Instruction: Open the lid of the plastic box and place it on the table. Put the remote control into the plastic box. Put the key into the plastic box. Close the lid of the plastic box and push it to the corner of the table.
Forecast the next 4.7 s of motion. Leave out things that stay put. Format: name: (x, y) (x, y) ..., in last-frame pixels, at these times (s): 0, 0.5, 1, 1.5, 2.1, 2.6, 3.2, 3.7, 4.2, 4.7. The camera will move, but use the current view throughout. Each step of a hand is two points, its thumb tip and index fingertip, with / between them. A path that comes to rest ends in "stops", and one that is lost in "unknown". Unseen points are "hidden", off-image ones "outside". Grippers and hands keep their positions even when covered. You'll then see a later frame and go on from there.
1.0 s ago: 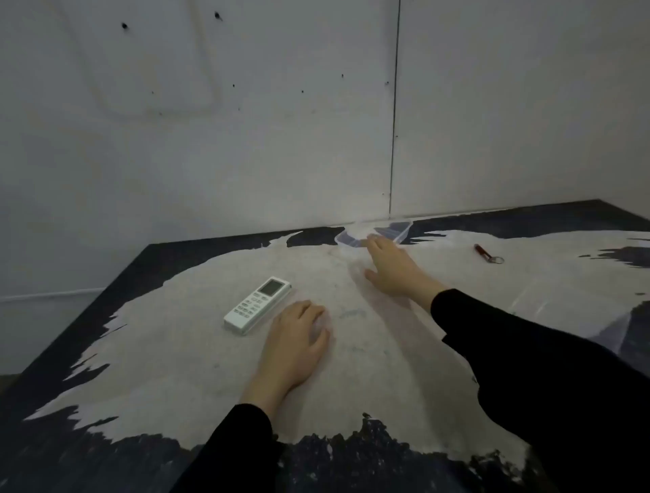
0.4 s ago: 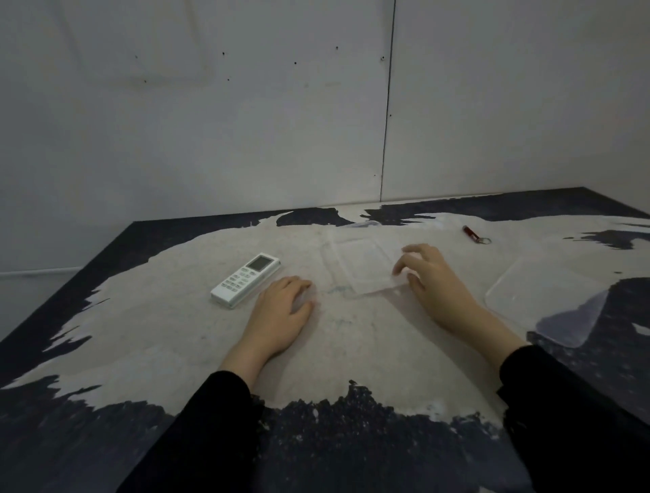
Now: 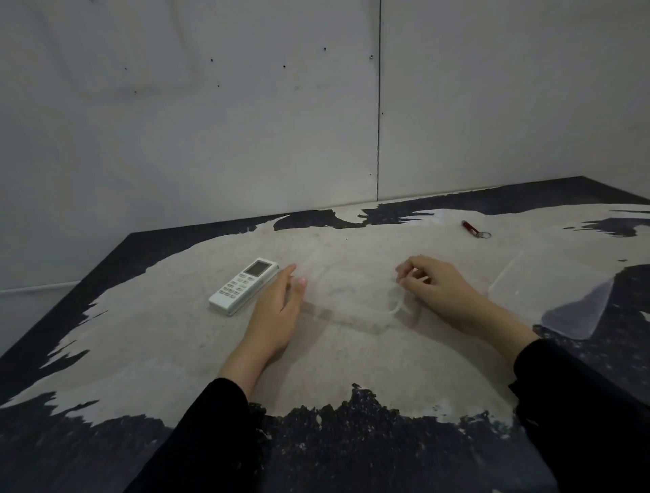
clear plastic box: (352, 290) (345, 300) (343, 304) (350, 312) (344, 313) stops
white remote control: (244, 285) (248, 281) (257, 265) (325, 294) stops
red keychain with metal ring: (474, 230) (474, 230) (474, 230) (474, 230) (474, 230) (458, 229) (348, 289) (331, 320) stops
clear plastic lid: (551, 293) (551, 293) (551, 293) (551, 293) (551, 293) (551, 293) (551, 293) (551, 293) (518, 286) (385, 201)
left hand: (304, 278)/(298, 263) (270, 274)/(271, 267) (259, 274)/(251, 252) (321, 302)/(324, 278) (313, 289)/(321, 278) (311, 283)/(319, 278) (333, 299)/(336, 291) (312, 322)/(312, 315) (296, 282)/(288, 259) (294, 271)/(289, 254)
right hand: (404, 281)/(398, 282) (390, 269)/(385, 256) (382, 282)/(381, 257) (385, 284)/(381, 259) (403, 259)/(396, 249) (469, 231)/(471, 228) (342, 295)/(336, 286) (359, 306)/(347, 301) (446, 286)/(462, 267) (455, 199)/(447, 203)

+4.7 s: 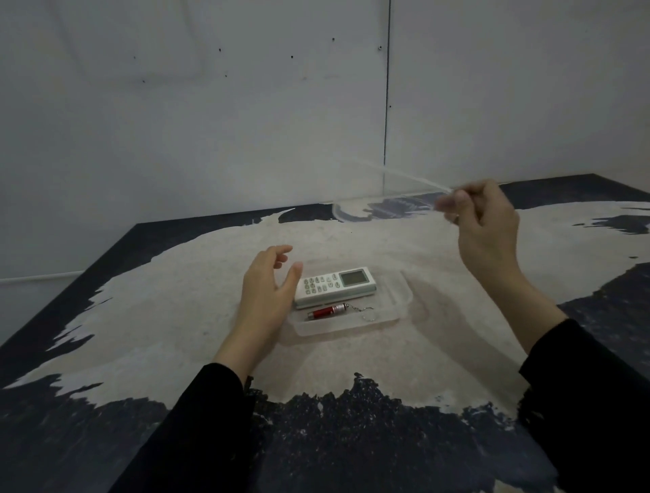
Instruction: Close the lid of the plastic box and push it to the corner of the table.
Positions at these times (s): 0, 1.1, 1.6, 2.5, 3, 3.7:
clear plastic box: (347, 301) (347, 301) (347, 301) (347, 301) (349, 288) (514, 195)
white remote control: (333, 287) (333, 287) (333, 287) (333, 287) (344, 276) (506, 186)
clear plastic lid: (391, 193) (342, 285) (339, 289) (348, 286) (354, 272) (519, 180)
left hand: (298, 261)/(294, 244) (290, 284)/(283, 283) (317, 270)/(303, 239) (331, 280)/(322, 258) (350, 308)/(337, 304) (499, 213)/(497, 206)
right hand: (462, 190)/(454, 194) (393, 270)/(378, 253) (355, 282)/(360, 251) (346, 271)/(345, 255) (380, 304)/(365, 297) (532, 204)/(529, 196)

